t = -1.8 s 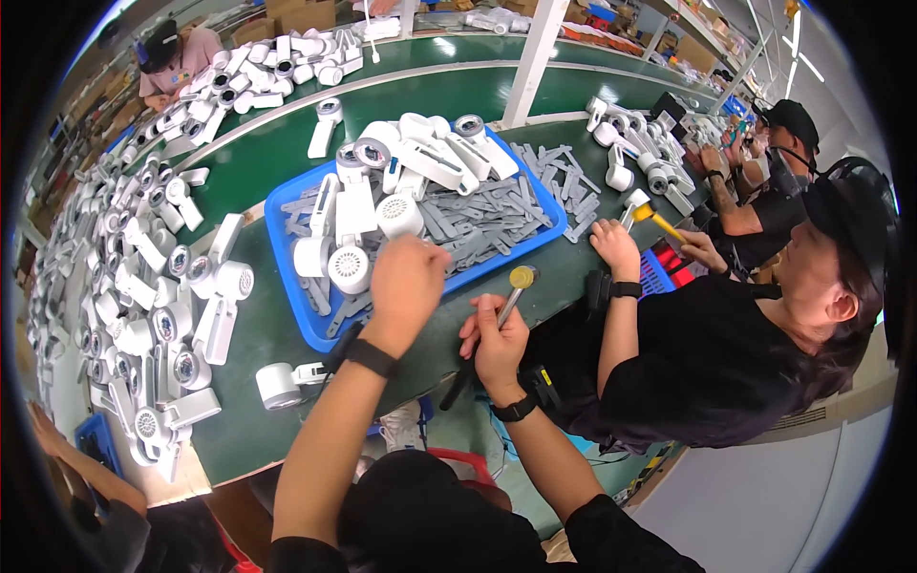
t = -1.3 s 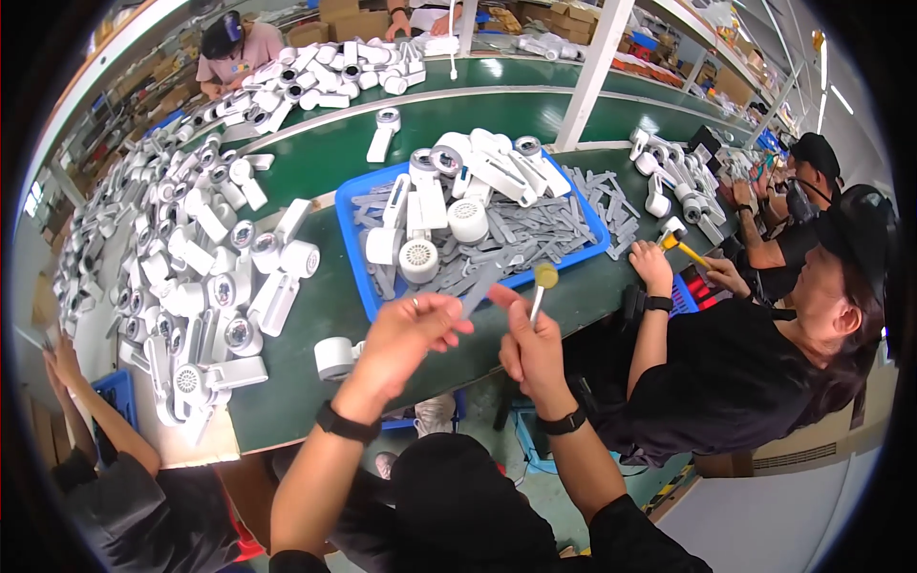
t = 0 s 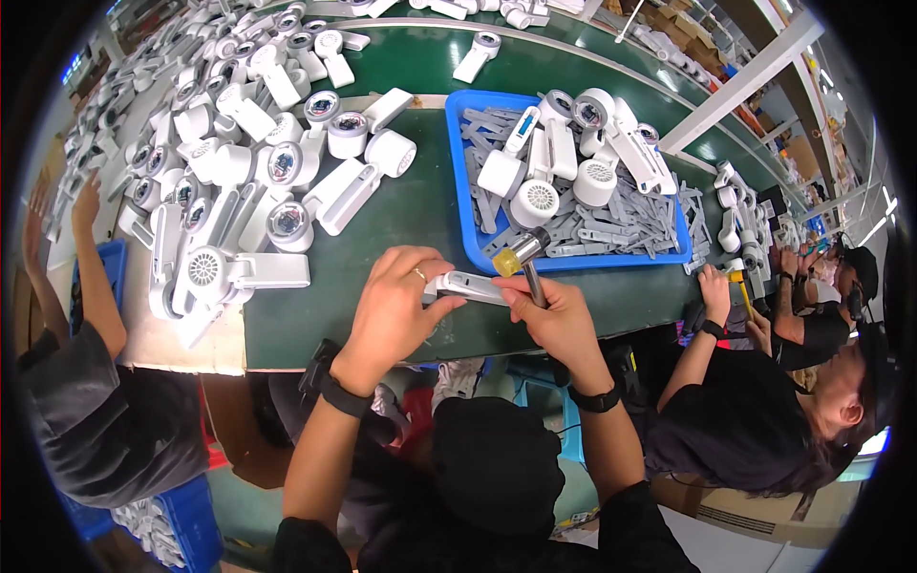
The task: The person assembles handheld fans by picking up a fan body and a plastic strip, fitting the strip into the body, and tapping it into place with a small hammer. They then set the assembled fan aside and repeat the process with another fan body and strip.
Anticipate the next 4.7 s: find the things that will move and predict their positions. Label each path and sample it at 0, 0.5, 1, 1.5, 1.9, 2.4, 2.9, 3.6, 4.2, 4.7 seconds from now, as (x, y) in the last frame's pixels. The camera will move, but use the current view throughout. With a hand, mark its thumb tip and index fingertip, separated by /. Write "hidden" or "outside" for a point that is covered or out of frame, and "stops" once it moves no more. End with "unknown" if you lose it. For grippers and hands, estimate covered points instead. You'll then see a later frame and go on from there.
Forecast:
small yellow-faced hammer: (533, 282) (523, 284) (527, 284) (526, 284) (527, 282) (553, 318) (540, 315) (508, 310) (543, 295) (464, 268)
white handheld fan body: (450, 286) (451, 297) (456, 304) (451, 299) (455, 294) (460, 296) (458, 295) (459, 293) (408, 271) (409, 272)
gray plastic strip: (477, 285) (477, 299) (480, 302) (475, 299) (486, 299) (496, 298) (484, 296) (488, 297) (393, 307) (395, 299)
left hand: (453, 302)/(447, 271) (451, 313)/(455, 291) (451, 316)/(454, 292) (447, 312)/(454, 286) (470, 311)/(484, 298) (466, 309)/(482, 296) (465, 310)/(485, 240) (465, 309)/(471, 210) (381, 304)/(401, 289) (392, 326)/(386, 300)
right hand: (505, 294)/(495, 283) (502, 303)/(492, 292) (506, 298)/(501, 297) (501, 288)/(487, 299) (509, 288)/(496, 293) (562, 333)/(563, 302) (546, 329)/(545, 297) (517, 323)/(515, 293) (546, 312)/(540, 286) (485, 291)/(470, 257)

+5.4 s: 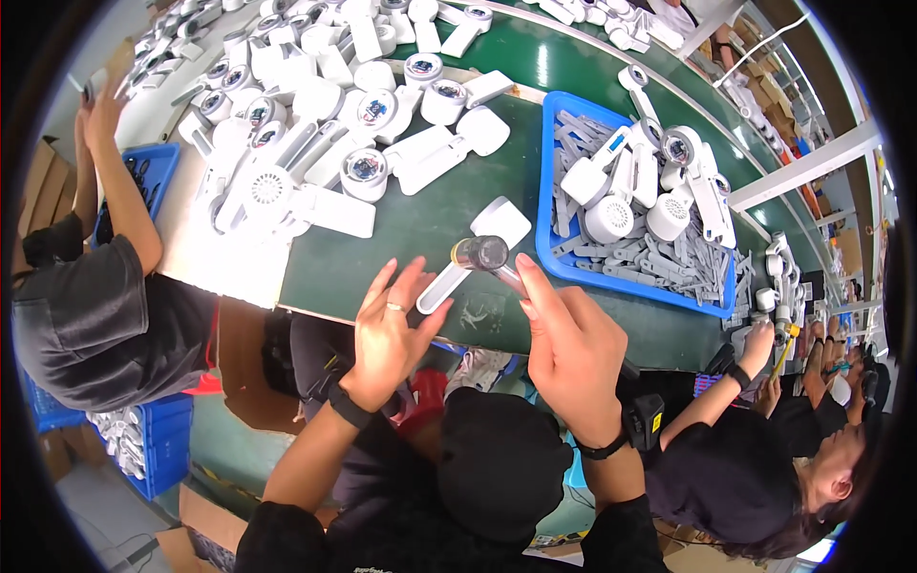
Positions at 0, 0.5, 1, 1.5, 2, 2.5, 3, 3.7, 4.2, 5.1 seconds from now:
small yellow-faced hammer: (516, 284) (519, 291) (563, 319) (548, 322) (544, 324) (598, 350) (712, 287) (723, 285) (589, 289) (552, 294)
white handheld fan body: (470, 259) (470, 251) (408, 13) hidden hidden hidden hidden hidden hidden hidden
gray plastic strip: (443, 286) (445, 278) (388, 18) hidden hidden hidden hidden hidden hidden hidden
white handheld fan body: (705, 196) (705, 196) (705, 196) (705, 196) (698, 165) (479, 268) (498, 277) (507, 278) (501, 278) (495, 282)
left hand: (444, 301)/(435, 273) (440, 295)/(426, 282) (391, 37)/(362, 33) (452, 72)/(450, 36) (669, 152)/(681, 117) (446, 273)/(431, 229) (470, 293)/(464, 234) (474, 292)/(472, 228) (497, 294)/(498, 263) (494, 297)/(496, 274)
right hand: (530, 303)/(519, 262) (533, 314)/(531, 279) (574, 323)/(585, 277) (560, 326)/(570, 282) (541, 326)/(555, 285) (615, 344)/(632, 309) (689, 291)/(694, 273) (699, 290)/(702, 287) (568, 307)/(560, 292) (547, 304)/(550, 297)

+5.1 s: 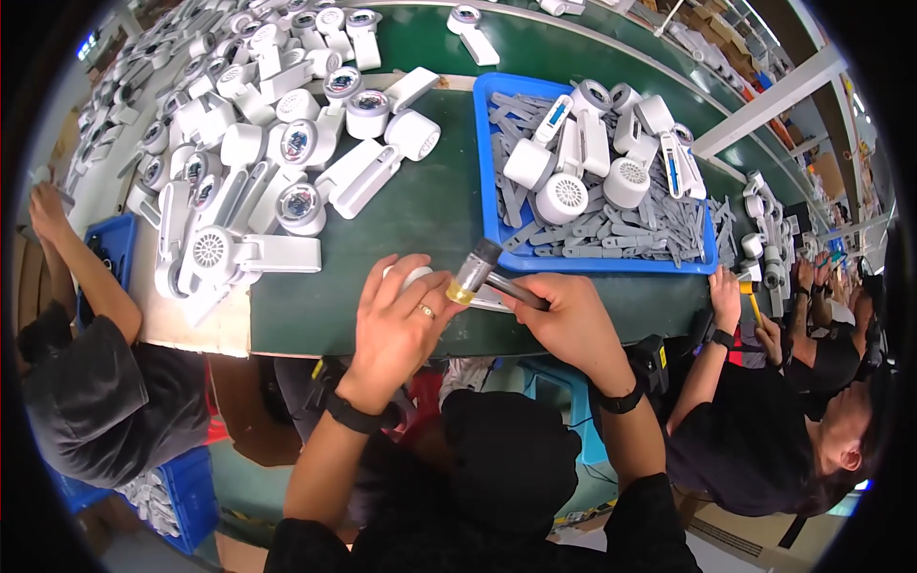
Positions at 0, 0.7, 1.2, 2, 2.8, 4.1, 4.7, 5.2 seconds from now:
small yellow-faced hammer: (513, 289) (504, 288) (518, 278) (532, 279) (557, 323) (507, 312) (522, 302) (569, 279)
white handheld fan body: (451, 289) (457, 294) (467, 295) (469, 293) (490, 297) (460, 298) (449, 311) (455, 314)
left hand: (454, 304)/(449, 281) (455, 311)/(449, 280) (450, 310)/(462, 291) (460, 313)/(485, 296) (478, 307)/(494, 299) (455, 305)/(452, 284) (435, 325)/(444, 245) (436, 273)/(397, 271)
right hand: (509, 301)/(512, 293) (505, 302)/(504, 297) (513, 297)/(512, 294) (504, 287)/(493, 292) (576, 347)/(584, 307) (532, 334)/(525, 294) (507, 312)/(520, 281) (546, 284)/(536, 280)

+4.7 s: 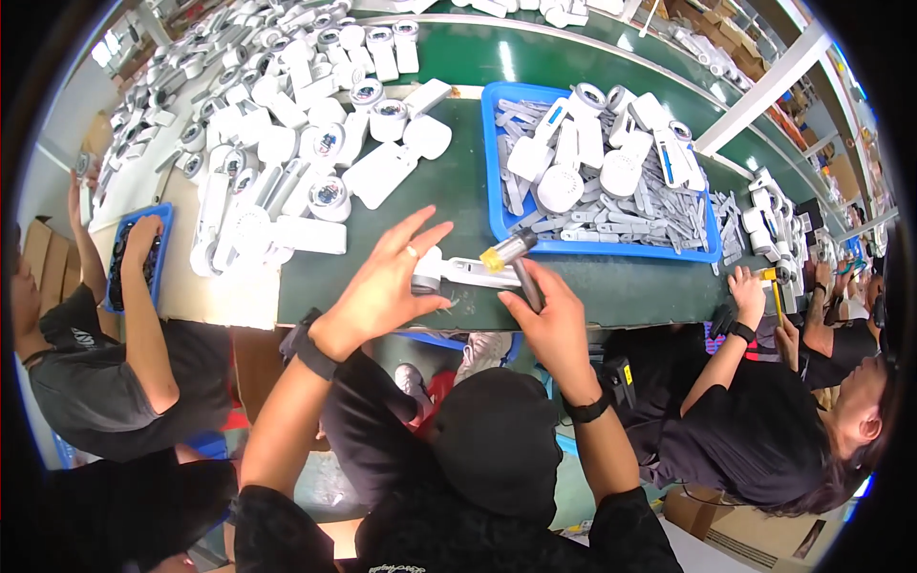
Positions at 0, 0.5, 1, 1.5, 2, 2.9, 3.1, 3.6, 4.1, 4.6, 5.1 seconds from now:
small yellow-faced hammer: (526, 282) (569, 262) (662, 279) (656, 285) (652, 282) (654, 281) (653, 278) (651, 270) (600, 271) (538, 256) (536, 259)
white handheld fan body: (451, 271) (456, 274) (521, 241) (521, 241) (521, 241) (521, 241) (521, 241) (521, 241) (521, 241) (435, 263) (433, 259)
gray plastic strip: hidden hidden hidden hidden hidden hidden hidden (614, 222) (537, 266) (485, 271) (486, 275)
left hand: (446, 303)/(453, 229) (447, 254)/(413, 256) (505, 223)/(509, 199) (601, 220)/(602, 213) (602, 209)/(598, 205) (581, 227)/(573, 220) (588, 204)/(592, 199) (543, 210)/(575, 185) (469, 266)/(467, 221) (468, 285)/(459, 261) (468, 289)/(460, 262)
right hand: (512, 291)/(524, 264) (547, 265)/(540, 264) (645, 276)/(632, 268) (634, 283)/(625, 279) (633, 281)/(624, 275) (635, 275)/(626, 268) (633, 275)/(622, 268) (635, 264)/(620, 252) (562, 276)/(556, 267) (510, 270)/(503, 263) (510, 275)/(503, 269)

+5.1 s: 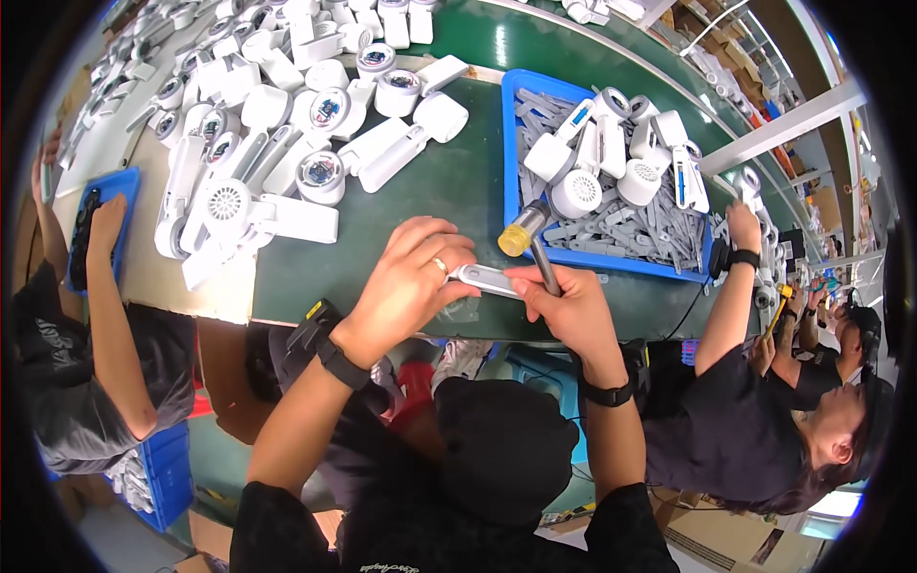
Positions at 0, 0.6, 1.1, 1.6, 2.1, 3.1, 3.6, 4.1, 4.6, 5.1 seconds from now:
small yellow-faced hammer: (545, 266) (553, 277) (542, 277) (561, 270) (570, 311) (548, 296) (609, 288) (586, 299) (623, 307) (612, 291)
white handheld fan body: (458, 272) (472, 272) (476, 274) (485, 276) (486, 275) (469, 273) (416, 84) (358, 30) hidden hidden
gray plastic strip: (490, 279) (496, 282) (496, 282) (510, 285) (510, 285) (494, 278) (445, 81) hidden hidden hidden
left hand: (470, 294)/(466, 264) (462, 293)/(465, 267) (473, 297)/(483, 269) (486, 298)/(492, 283) (485, 296)/(494, 277) (462, 285)/(477, 183) (416, 106)/(384, 77) (349, 40)/(343, 34) (575, 169)/(590, 144) (631, 184)/(639, 135)
right hand: (515, 282)/(507, 273) (525, 270)/(507, 283) (516, 272)/(502, 280) (552, 291)/(539, 277) (576, 340)/(581, 298) (550, 329)/(544, 286) (600, 304)/(593, 275) (577, 313)/(575, 283) (607, 300)/(600, 290) (597, 288)/(588, 283)

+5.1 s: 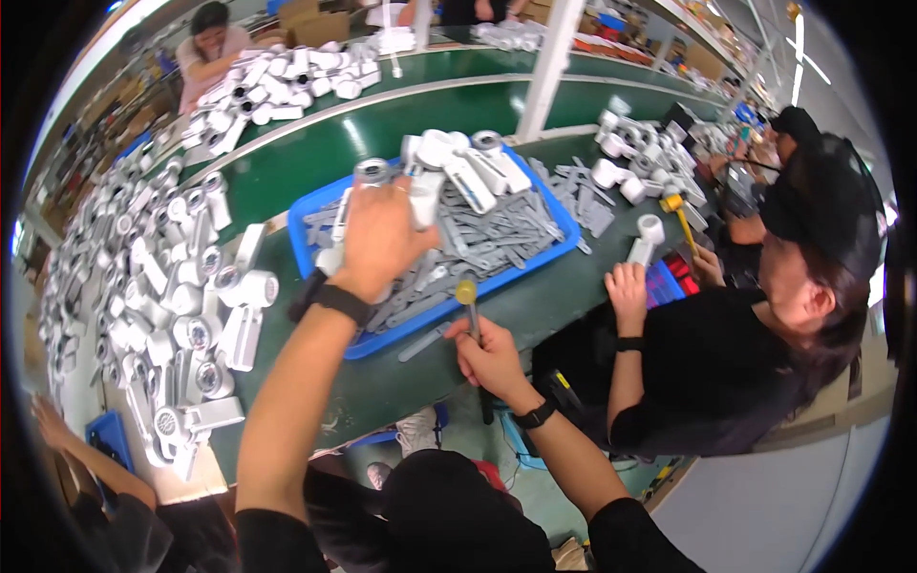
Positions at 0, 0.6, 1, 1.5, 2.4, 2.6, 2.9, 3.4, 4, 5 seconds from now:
small yellow-faced hammer: (474, 327) (482, 317) (484, 321) (507, 332) (419, 396) (407, 400) (444, 381) (420, 352) (442, 329) (395, 369)
gray plastic strip: (423, 342) (423, 342) (423, 342) (423, 342) (423, 342) (423, 342) (423, 342) (412, 355) (411, 382) (348, 403)
white handheld fan body: (421, 201) (306, 392) (328, 407) (322, 410) (322, 411) (319, 413) (323, 409) stops
left hand: (428, 228)/(406, 183) (266, 388)/(279, 389) (312, 411)/(277, 399) (375, 414)/(363, 392) (370, 411)/(361, 391) (368, 412)/(361, 397) (373, 411)/(364, 400) (376, 410)/(366, 403) (344, 423)/(323, 390) (342, 416)/(319, 393)
right hand: (457, 334)/(446, 335) (464, 331)/(455, 332) (467, 332)/(456, 331) (484, 344)/(472, 336) (395, 402)/(392, 386) (394, 407)/(383, 389) (420, 389)/(412, 372) (433, 360)/(422, 347) (409, 352)/(400, 324) (381, 389)/(379, 383)

